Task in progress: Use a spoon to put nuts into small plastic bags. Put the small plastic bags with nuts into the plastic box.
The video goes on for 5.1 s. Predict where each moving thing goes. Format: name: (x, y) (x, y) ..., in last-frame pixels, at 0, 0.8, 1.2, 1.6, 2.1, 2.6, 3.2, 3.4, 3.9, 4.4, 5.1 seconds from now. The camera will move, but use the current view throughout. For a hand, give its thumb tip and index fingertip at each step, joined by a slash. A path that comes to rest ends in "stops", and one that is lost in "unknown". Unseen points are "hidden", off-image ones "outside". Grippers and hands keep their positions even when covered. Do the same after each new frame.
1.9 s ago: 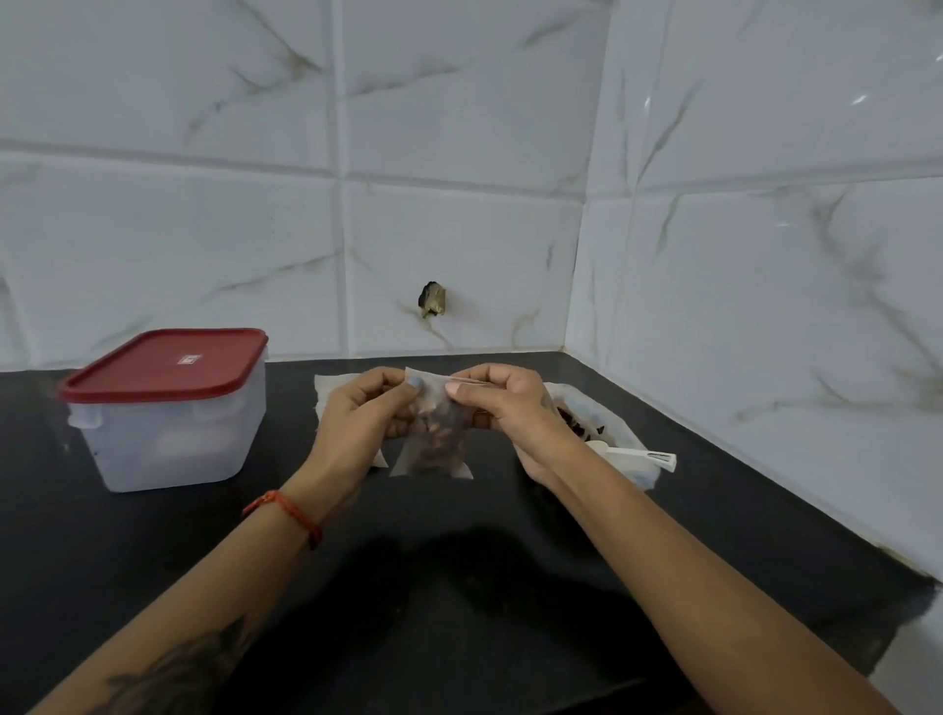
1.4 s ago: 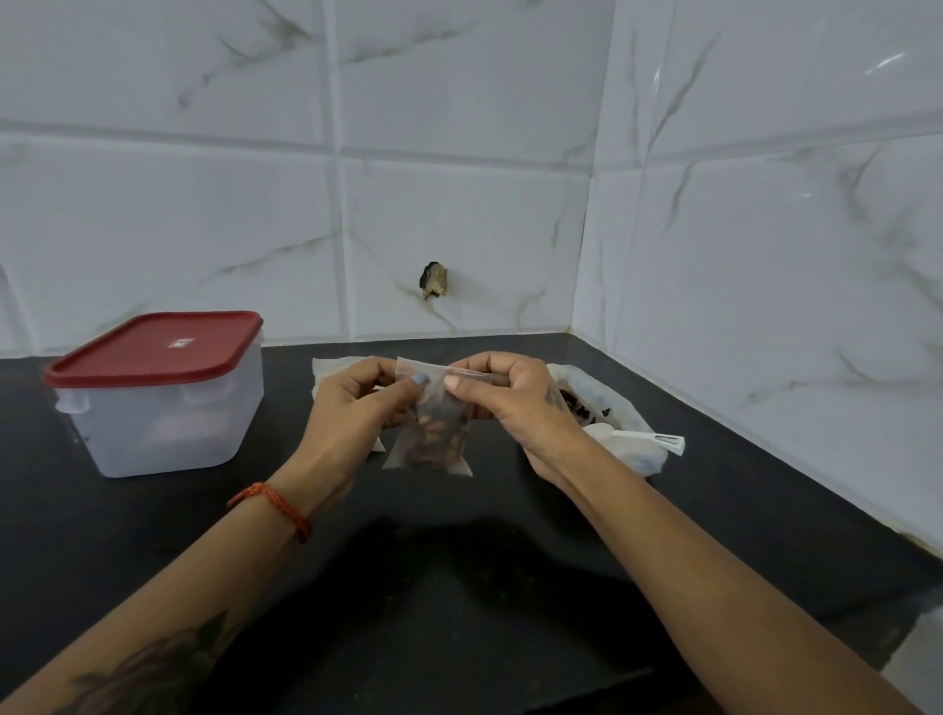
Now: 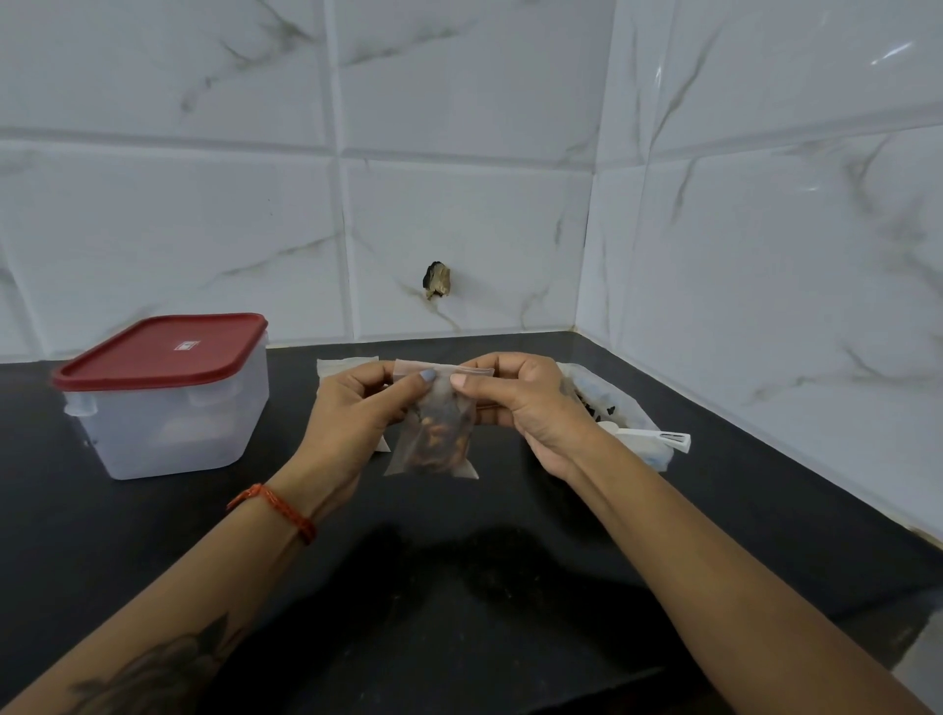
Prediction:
small plastic bag of nuts: (435, 425) (442, 424) (440, 427) (440, 429) (437, 429) (433, 421) (359, 438) (360, 440) (368, 444) (372, 434) (340, 433)
large zip bag of nuts: (611, 420) (611, 420) (611, 420) (611, 420) (611, 420) (611, 420) (611, 420) (611, 420) (611, 420) (611, 420) (600, 400)
left hand: (428, 375)/(437, 371) (418, 366)/(418, 384) (431, 379)/(438, 377) (436, 383)/(441, 385) (428, 379)/(436, 389) (411, 373)/(427, 380) (339, 391)/(319, 386) (332, 398)/(316, 397) (365, 420)/(369, 394) (381, 417)/(380, 382) (596, 432)/(553, 396)
right hand: (450, 382)/(452, 376) (455, 376)/(453, 377) (452, 377)/(449, 379) (447, 379)/(444, 384) (458, 385)/(456, 386) (459, 380)/(452, 380) (374, 402)/(392, 392) (371, 404)/(381, 402) (372, 434)/(361, 411) (395, 413)/(390, 383) (654, 427)/(645, 427)

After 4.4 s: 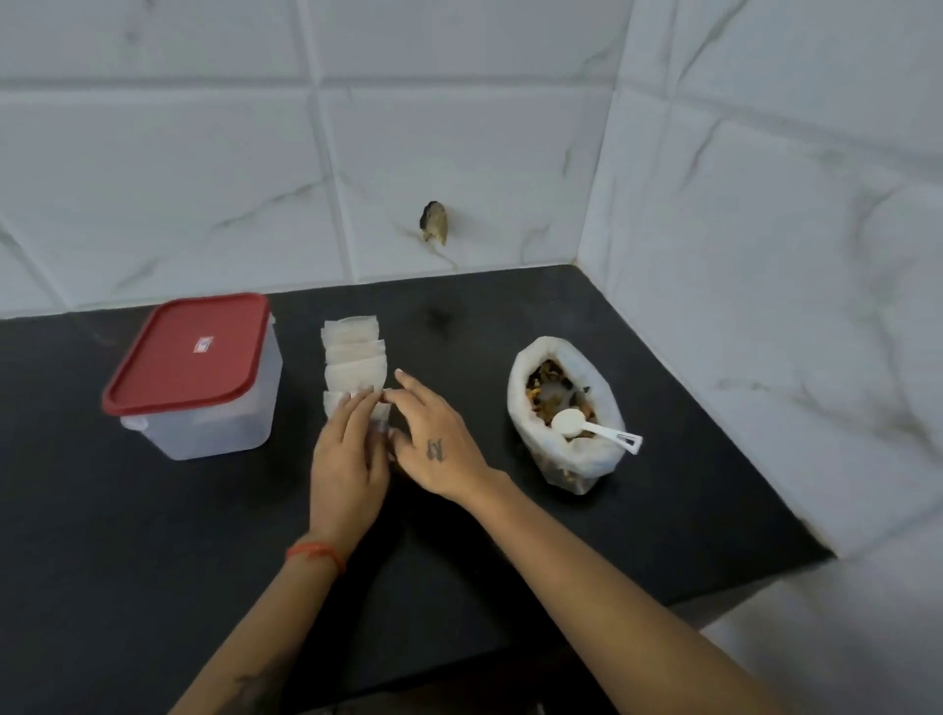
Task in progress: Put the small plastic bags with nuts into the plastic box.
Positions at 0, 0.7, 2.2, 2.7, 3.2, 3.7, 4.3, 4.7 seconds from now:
small plastic bag of nuts: (374, 417) (351, 416) stops
large zip bag of nuts: (563, 416) (564, 409) (561, 412) (563, 411) (558, 417) (553, 402) stops
white plastic spoon: (592, 429) (588, 427) (682, 407) stops
left hand: (378, 427)/(376, 391) (559, 438)/(529, 395) (522, 403)/(519, 394) (518, 373)/(517, 371) (527, 346)/(523, 363) (526, 322)/(527, 335) (520, 323)/(515, 312) (503, 345)/(497, 338)
right hand: (390, 425)/(385, 390) (610, 431)/(604, 425) (606, 406)/(615, 409) (603, 379)/(611, 371) (562, 359)/(571, 356) (569, 340)/(560, 337) (557, 329)/(541, 305) (579, 342)/(588, 343)

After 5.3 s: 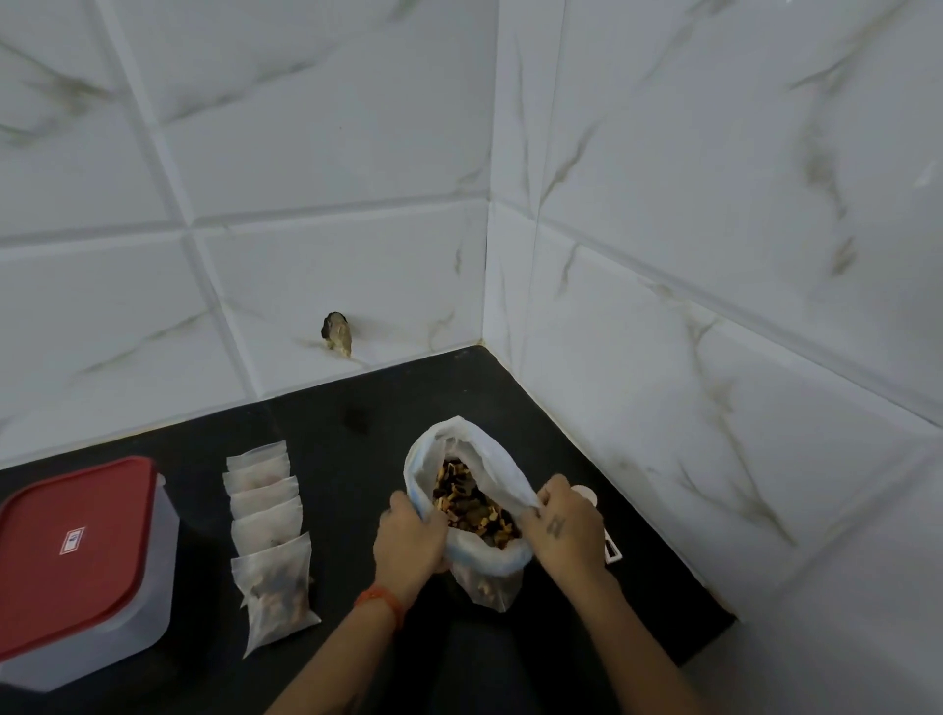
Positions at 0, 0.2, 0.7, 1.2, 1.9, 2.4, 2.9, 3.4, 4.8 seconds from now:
large zip bag of nuts: (474, 512) (479, 513) (477, 515) (477, 520) (474, 519) (474, 506) (473, 500) (463, 499) (462, 495)
left hand: (441, 510)/(426, 506) (464, 525)/(469, 525) (462, 522)/(436, 509) (452, 518)/(433, 504) (429, 478)/(412, 475) (402, 448)/(395, 444) (403, 417)/(401, 416) (419, 406)/(418, 407) (413, 439)/(395, 446)
right hand: (524, 504)/(536, 498) (520, 535)/(516, 529) (513, 522)/(528, 521) (505, 529)/(524, 514) (513, 504)/(528, 485) (522, 436)/(524, 425) (521, 411)/(520, 412) (487, 400)/(487, 402) (509, 441)/(520, 439)

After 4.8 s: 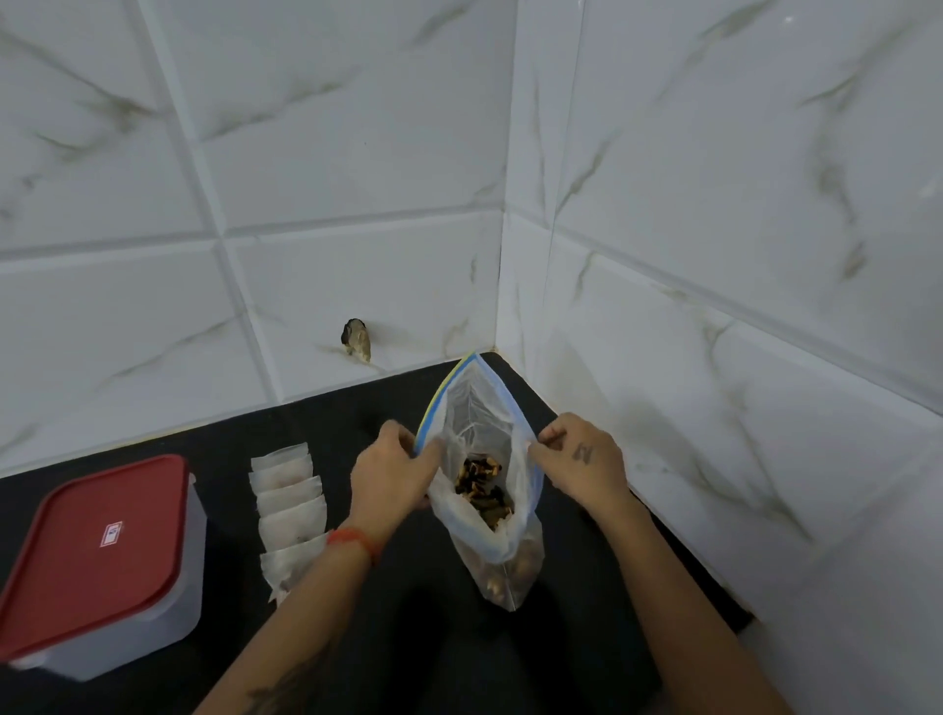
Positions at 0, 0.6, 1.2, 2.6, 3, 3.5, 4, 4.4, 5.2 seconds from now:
large zip bag of nuts: (485, 491) (484, 494) (489, 497) (505, 513) (512, 500) (483, 419) (470, 412) (453, 487) (450, 499)
left hand: (438, 436)/(420, 443) (445, 476)/(430, 478) (455, 494)/(433, 483) (503, 441)/(508, 421) (461, 414)/(475, 398) (444, 335)/(448, 318) (436, 395)/(439, 384) (439, 545)/(445, 553) (437, 556)/(447, 546)
right hand: (530, 440)/(540, 437) (543, 474)/(549, 483) (542, 492)/(554, 493) (508, 487)/(504, 426) (559, 456)/(516, 410) (562, 338)/(522, 327) (552, 390)/(517, 380) (542, 556)/(524, 547) (462, 580)/(471, 563)

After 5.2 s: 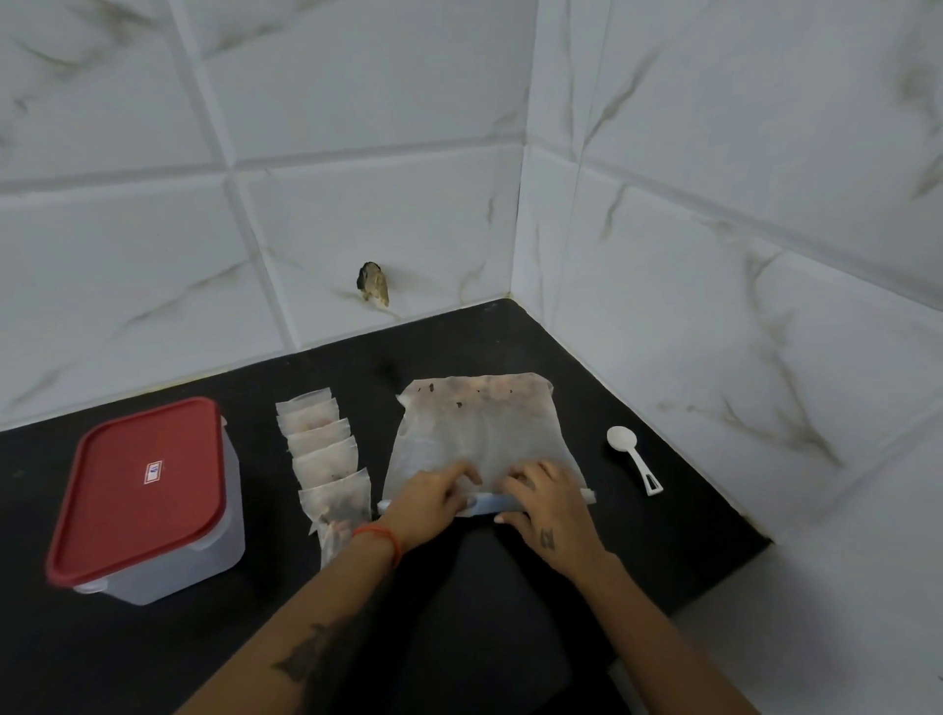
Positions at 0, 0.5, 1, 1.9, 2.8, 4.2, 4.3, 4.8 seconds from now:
left hand: (470, 491)/(478, 482) (474, 483)/(481, 478) (468, 479)/(474, 476) (470, 512)/(468, 484) (476, 476)/(471, 465) (456, 428)/(453, 412) (458, 423)/(456, 423) (475, 474)/(460, 422)
right hand: (496, 512)/(503, 498) (495, 505)/(499, 484) (490, 507)/(492, 469) (503, 470)/(505, 477) (512, 468)/(510, 472) (515, 409)/(519, 416) (514, 409)/(518, 419) (514, 457)/(514, 414)

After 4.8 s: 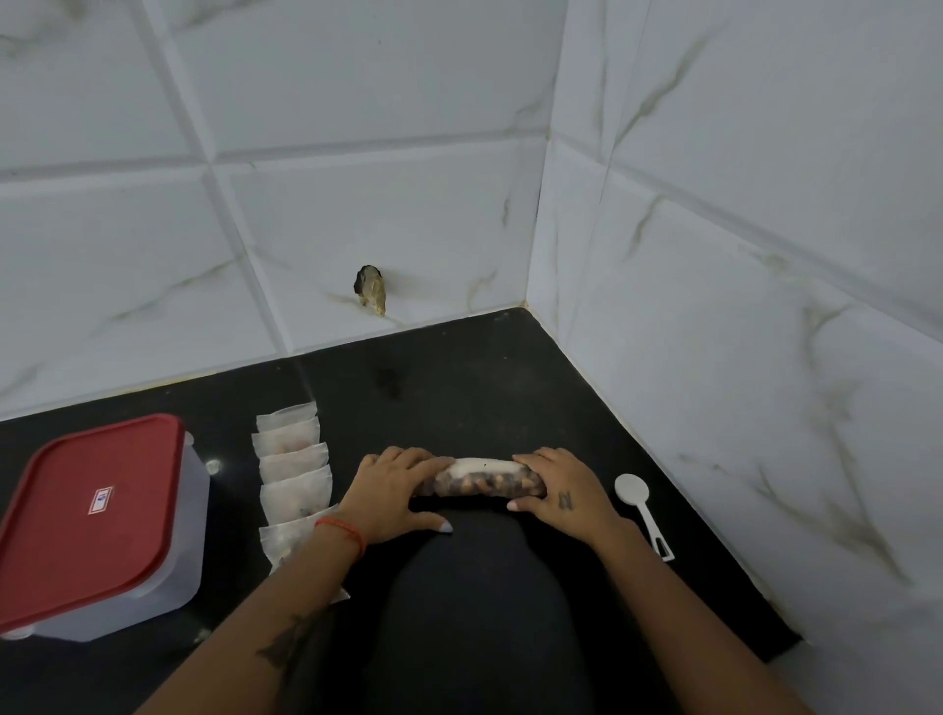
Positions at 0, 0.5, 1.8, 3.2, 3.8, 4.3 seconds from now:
large zip bag of nuts: (482, 479) (548, 511) (570, 520) (520, 551) stops
red plastic box lid: (90, 510) (90, 510) (90, 510) (78, 517) (88, 514) (47, 484)
left hand: (457, 523)/(451, 455) (493, 463)/(489, 449) (589, 533)/(556, 464) (61, 644)/outside (86, 615)/outside (76, 615)/outside
right hand: (506, 502)/(511, 450) (587, 523)/(587, 540) (590, 584)/(592, 540) (109, 605)/(85, 526) (131, 590)/(119, 559) (103, 529)/(71, 506)

